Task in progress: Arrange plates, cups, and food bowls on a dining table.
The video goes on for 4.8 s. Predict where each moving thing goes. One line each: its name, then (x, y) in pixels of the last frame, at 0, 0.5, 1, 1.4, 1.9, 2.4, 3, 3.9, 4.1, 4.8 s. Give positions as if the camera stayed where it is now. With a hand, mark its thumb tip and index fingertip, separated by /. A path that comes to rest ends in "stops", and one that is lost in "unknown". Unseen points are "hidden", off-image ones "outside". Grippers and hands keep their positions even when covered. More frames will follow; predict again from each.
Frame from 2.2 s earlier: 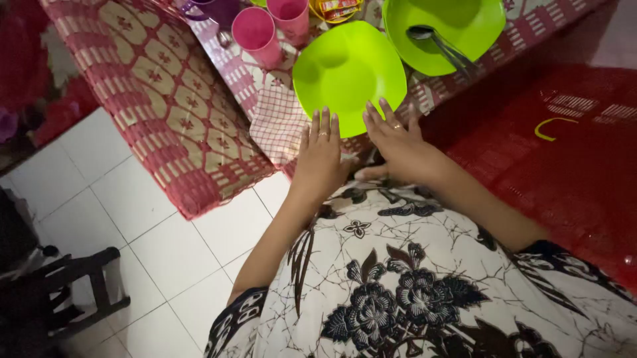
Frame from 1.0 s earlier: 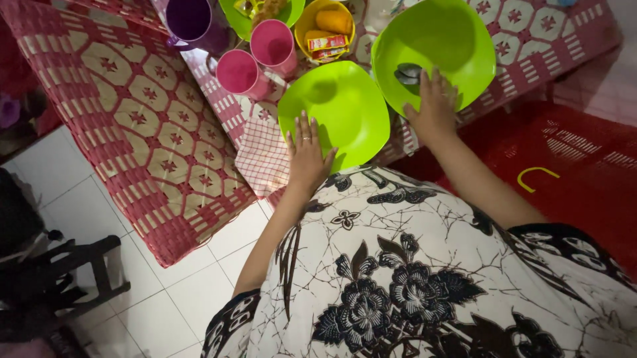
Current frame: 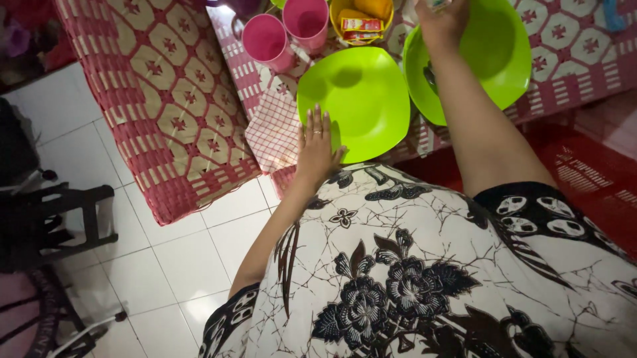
clear plastic jug: (439, 5) outside outside outside stops
left hand: (346, 146)/(323, 112) (343, 145)/(319, 112) (342, 146)/(313, 115) (343, 148)/(314, 117) (340, 151)/(311, 118) (341, 150)/(313, 118) (337, 150)/(306, 121) (361, 161)/(324, 118) (370, 164)/(340, 113) (366, 165)/(350, 118)

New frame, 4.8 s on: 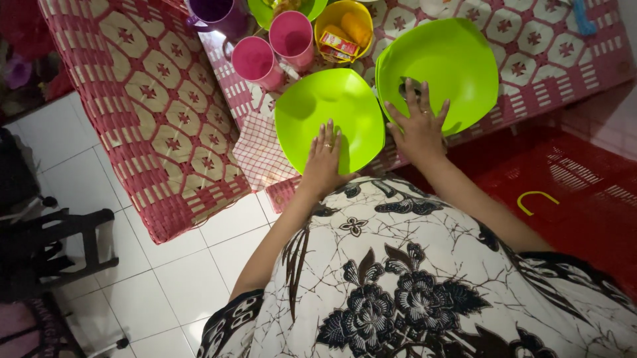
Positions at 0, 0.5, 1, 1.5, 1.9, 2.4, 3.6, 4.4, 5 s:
left hand: (356, 176)/(337, 131) (358, 174)/(341, 125) (377, 155)/(352, 105) (370, 156)/(343, 108) (364, 152)/(337, 110) (360, 163)/(320, 121) (326, 176)/(286, 135) (318, 188)/(289, 150) (332, 191)/(297, 159)
right hand: (390, 128)/(385, 106) (384, 128)/(390, 96) (397, 118)/(406, 82) (392, 112)/(402, 75) (385, 114)/(393, 77) (375, 121)/(379, 88) (341, 159)/(351, 121) (342, 186)/(352, 151) (366, 195)/(367, 161)

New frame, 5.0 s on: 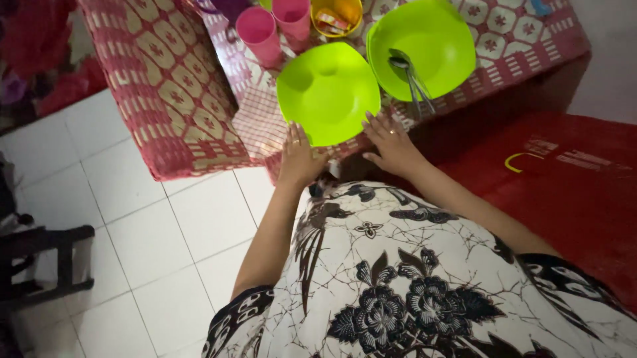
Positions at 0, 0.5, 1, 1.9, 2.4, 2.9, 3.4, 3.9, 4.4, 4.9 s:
left hand: (331, 153)/(297, 124) (349, 168)/(303, 140) (321, 195)/(272, 164) (221, 235)/(204, 182) (176, 177)/(173, 119) (121, 100)/(131, 51) (70, 27)/outside outside outside outside
right hand: (364, 157)/(365, 123) (357, 159)/(358, 119) (338, 172)/(342, 131) (242, 227)/(273, 167) (208, 179)/(259, 127) (149, 116)/(192, 72) (100, 44)/(141, 29) (115, 4)/outside outside outside

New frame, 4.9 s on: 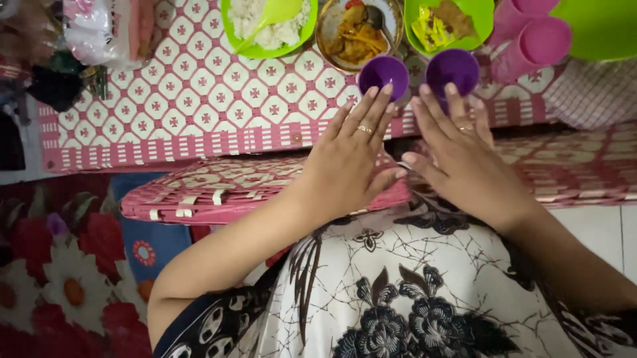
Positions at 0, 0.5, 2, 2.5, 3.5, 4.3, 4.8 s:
left hand: (400, 172)/(389, 104) (403, 177)/(389, 113) (392, 114)/(390, 54) (384, 120)/(388, 65) (384, 114)/(395, 63) (406, 123)/(396, 53) (402, 109)/(377, 37)
right hand: (407, 159)/(421, 98) (406, 175)/(417, 115) (431, 109)/(420, 53) (431, 109)/(418, 58) (425, 121)/(416, 64) (424, 103)/(434, 38) (438, 89)/(460, 20)

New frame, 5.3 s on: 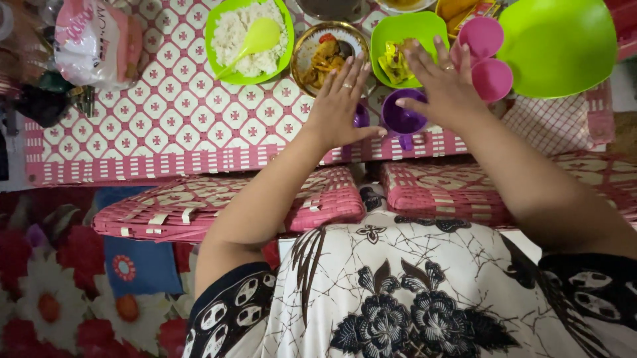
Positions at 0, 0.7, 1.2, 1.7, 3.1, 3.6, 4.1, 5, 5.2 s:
left hand: (383, 133)/(364, 63) (377, 123)/(352, 59) (378, 120)/(351, 59) (381, 120)/(356, 57) (346, 101)/(299, 53) (367, 103)/(337, 41) (338, 94)/(293, 47) (345, 91)/(346, 43) (341, 88)/(307, 40)
right hand: (398, 105)/(409, 48) (401, 104)/(416, 47) (403, 103)/(418, 50) (393, 114)/(402, 61) (437, 75)/(477, 15) (388, 109)/(401, 44) (418, 83)/(448, 19) (385, 101)/(380, 58) (416, 74)/(454, 24)

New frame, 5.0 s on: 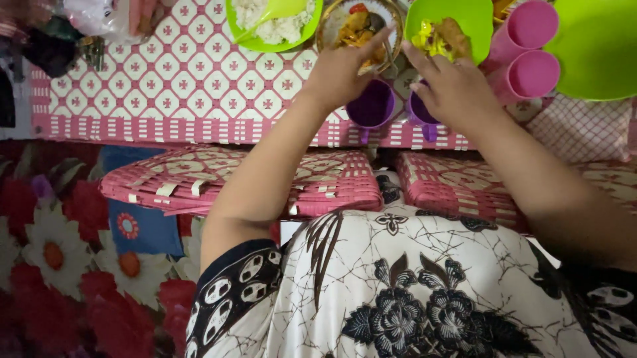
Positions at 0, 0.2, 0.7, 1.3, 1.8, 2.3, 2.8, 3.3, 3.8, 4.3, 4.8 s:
yellow snack packets: (430, 39) (430, 39) (430, 39) (417, 36) (426, 39) (422, 49) (436, 47) (429, 46) (436, 44) (432, 39) (430, 37)
left hand: (372, 73)/(380, 18) (367, 69)/(337, 11) (370, 73)/(350, 34) (360, 81)/(358, 60) (359, 77)/(359, 55) (403, 51)/(396, 43) (415, 51)/(414, 45) (414, 36)/(415, 29) (420, 49)/(416, 39) (415, 56)/(411, 54) (424, 61)/(429, 47)
right hand: (415, 88)/(417, 39) (453, 62)/(506, 8) (450, 52)/(470, 15) (417, 57)/(424, 48) (426, 41)/(434, 32) (439, 38)/(444, 49) (453, 26)/(456, 21) (442, 57)/(442, 59) (431, 68)/(449, 52) (435, 45)/(450, 39) (457, 60)/(458, 57)

